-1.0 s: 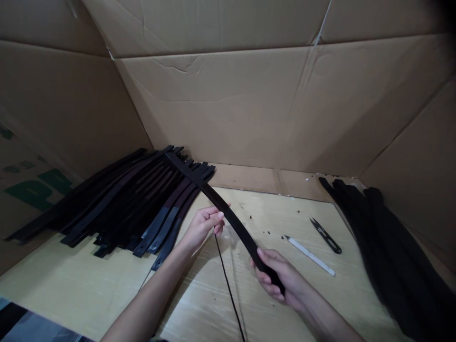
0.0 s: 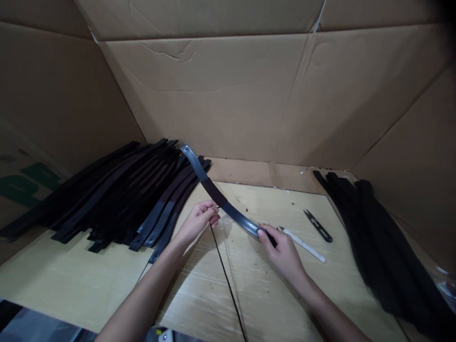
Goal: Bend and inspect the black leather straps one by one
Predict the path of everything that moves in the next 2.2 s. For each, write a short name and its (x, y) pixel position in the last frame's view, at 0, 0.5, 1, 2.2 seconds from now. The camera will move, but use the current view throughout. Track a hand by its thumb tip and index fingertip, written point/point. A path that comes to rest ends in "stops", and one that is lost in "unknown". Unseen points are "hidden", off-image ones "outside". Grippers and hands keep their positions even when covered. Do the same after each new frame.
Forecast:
left hand: (220, 210)/(219, 215) (223, 211)/(229, 209) (222, 207)/(217, 215) (224, 207)/(219, 213)
right hand: (260, 232)/(254, 230) (256, 235)/(255, 247) (252, 238)/(252, 248) (249, 241)/(250, 249)

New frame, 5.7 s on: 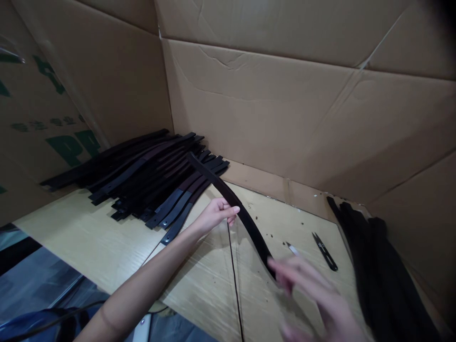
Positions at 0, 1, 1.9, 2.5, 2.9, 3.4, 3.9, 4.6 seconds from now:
left hand: (240, 209)/(233, 217) (238, 212)/(233, 215) (241, 209)/(240, 209) (242, 211)/(240, 215) (240, 213)/(242, 215) (243, 213)/(245, 210) (240, 212)/(237, 215) (241, 214)/(243, 213)

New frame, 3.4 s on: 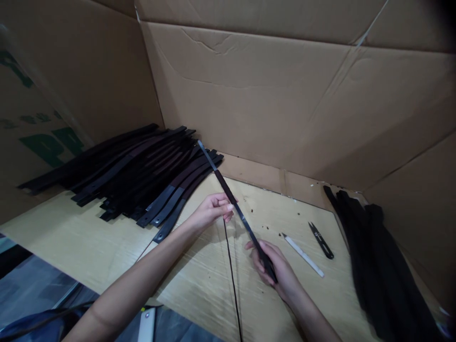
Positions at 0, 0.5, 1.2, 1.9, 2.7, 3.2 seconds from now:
left hand: (235, 207)/(238, 204) (233, 206)/(229, 210) (233, 208)/(236, 207) (237, 210)/(231, 210) (234, 215)/(244, 208) (236, 206)/(232, 209)
right hand: (257, 240)/(247, 248) (256, 239)/(254, 249) (258, 241)/(250, 253) (256, 243)/(256, 260) (260, 247)/(248, 254) (254, 241)/(248, 244)

